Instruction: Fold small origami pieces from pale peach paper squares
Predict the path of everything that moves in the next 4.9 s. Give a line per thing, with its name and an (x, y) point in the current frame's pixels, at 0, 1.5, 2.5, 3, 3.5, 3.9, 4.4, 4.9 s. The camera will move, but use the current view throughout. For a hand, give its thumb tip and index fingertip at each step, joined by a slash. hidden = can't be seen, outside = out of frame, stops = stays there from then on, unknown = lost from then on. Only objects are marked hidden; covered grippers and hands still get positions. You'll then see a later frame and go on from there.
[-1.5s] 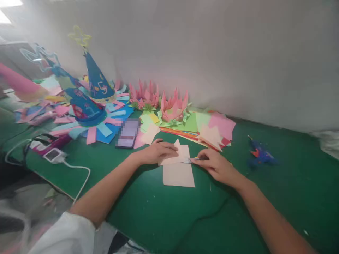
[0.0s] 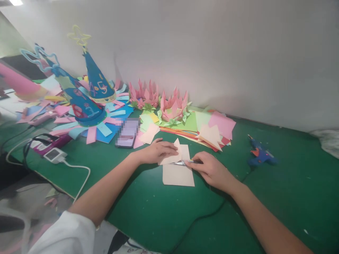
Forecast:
yellow utility knife: (197, 164) (189, 166) (205, 148) (215, 158) stops
peach paper folded into a triangle: (175, 151) (176, 151) (177, 152) (178, 152) (178, 156) (177, 159) (185, 156) (206, 137)
small peach paper rectangle: (169, 158) (170, 158) (174, 157) (178, 162) (163, 174) (155, 131) (151, 134) (151, 134)
left hand: (169, 153)/(180, 156) (169, 153)/(181, 156) (173, 165)/(181, 151) (173, 165)/(183, 158) (162, 176)/(167, 166) (154, 135)/(156, 129) (174, 150)/(176, 141) (179, 166)/(179, 144)
right hand: (196, 166)/(184, 163) (191, 168)/(178, 165) (208, 152)/(200, 145) (188, 162)/(180, 150) (185, 165)/(177, 158) (185, 167)/(181, 166) (198, 158)/(192, 154) (210, 143)/(210, 134)

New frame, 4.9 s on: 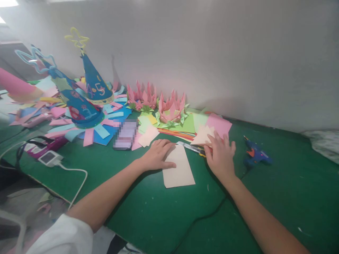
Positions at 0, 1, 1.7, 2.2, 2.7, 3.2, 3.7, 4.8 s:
left hand: (176, 167)/(177, 146) (174, 159)/(177, 159) (172, 153)/(171, 143) (167, 148)/(169, 144) (164, 145)/(167, 144) (166, 149)/(170, 150) (169, 152)/(170, 150) (172, 157)/(171, 151)
right hand: (207, 144)/(207, 135) (187, 158)/(188, 146) (186, 163)/(179, 160) (176, 168)/(170, 166) stops

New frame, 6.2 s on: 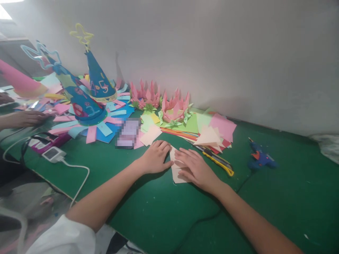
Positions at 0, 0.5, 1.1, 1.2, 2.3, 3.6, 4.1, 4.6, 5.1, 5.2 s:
pale peach paper sheet: (181, 167) (182, 167) (183, 167) (183, 168) (183, 172) (160, 122) (168, 126) (183, 156) (176, 167) (176, 167)
left hand: (174, 162)/(173, 151) (173, 161)/(175, 149) (174, 163)/(172, 147) (176, 162)/(179, 148) (180, 162)/(180, 158) (153, 127)/(152, 126) (159, 130)/(158, 128) (173, 148)/(176, 147) (170, 154)/(175, 159) (173, 156)/(177, 159)
right hand: (179, 171)/(174, 160) (178, 169)/(177, 156) (192, 161)/(193, 167) (188, 162)/(189, 164) (184, 162)/(185, 158) (187, 172)/(193, 152) (157, 216)/(146, 196) (187, 165)/(195, 151) (194, 171)/(179, 172) (192, 170)/(179, 171)

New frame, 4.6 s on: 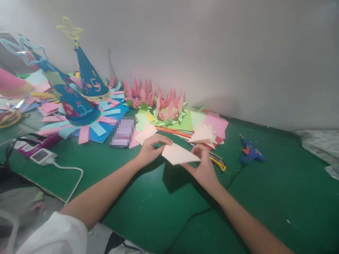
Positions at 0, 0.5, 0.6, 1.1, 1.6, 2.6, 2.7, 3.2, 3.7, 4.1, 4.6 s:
pale peach paper sheet: (179, 154) (172, 165) (172, 165) (169, 162) (170, 159) stops
left hand: (168, 146)/(171, 146) (166, 152)/(171, 157) (168, 154)/(173, 157) (171, 157)/(174, 154) (165, 158)/(176, 152) (168, 158)/(174, 156) (168, 157)/(174, 156) (170, 160)/(174, 155) stops
right hand: (182, 162)/(190, 148) (189, 168)/(174, 169) (188, 167)/(175, 168) (181, 164)/(177, 165) (179, 158)/(181, 161) (176, 156)/(180, 157) (177, 156)/(180, 156) (177, 157)/(180, 158) (180, 157)/(181, 158) (181, 158)/(181, 159) (181, 160)/(183, 164)

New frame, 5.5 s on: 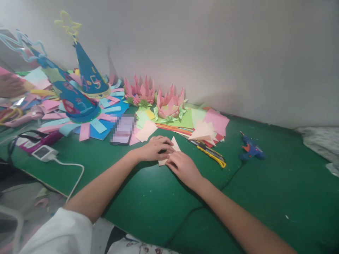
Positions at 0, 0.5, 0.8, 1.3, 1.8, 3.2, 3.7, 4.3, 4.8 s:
yellow utility knife: (209, 153) (209, 153) (209, 153) (209, 153) (209, 153) (209, 152) (203, 148) (201, 153) (202, 153)
left hand: (169, 156)/(175, 153) (170, 155)/(176, 154) (171, 157)/(176, 153) (171, 157)/(176, 153) (171, 157)/(177, 153) (171, 157)/(177, 152) (172, 167)/(174, 150) (172, 166)/(175, 155) (171, 153)/(177, 154)
right hand: (167, 161)/(169, 167) (162, 165)/(164, 170) (178, 158)/(181, 163) (184, 153)/(186, 156) (190, 159)/(179, 155) (206, 153)/(198, 149) (204, 150)/(201, 147) (202, 155)/(192, 150) (204, 156)/(190, 153)

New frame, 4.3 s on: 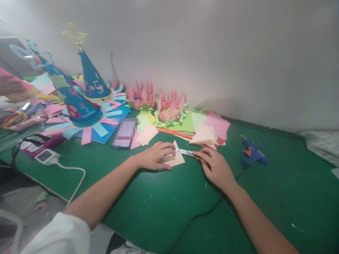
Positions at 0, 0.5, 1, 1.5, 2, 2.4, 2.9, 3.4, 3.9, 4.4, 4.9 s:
yellow utility knife: (202, 157) (203, 157) (204, 160) (205, 162) (203, 161) (201, 161) (200, 161) (198, 162) (197, 164) (195, 165) (193, 165)
left hand: (173, 170)/(176, 159) (172, 156)/(178, 158) (170, 157)/(177, 158) (171, 156)/(177, 159) (170, 154)/(177, 155) (170, 160)/(178, 155) (165, 153)/(178, 156) (167, 154)/(178, 156) stops
right hand: (203, 159)/(193, 154) (205, 160)/(191, 157) (200, 162)/(190, 160) (202, 163)/(192, 163) (200, 162)/(189, 160) (197, 161)/(186, 160) (196, 161)/(185, 161) (196, 163)/(185, 162) (194, 165)/(183, 165) (196, 167)/(184, 166) (191, 166)/(180, 165)

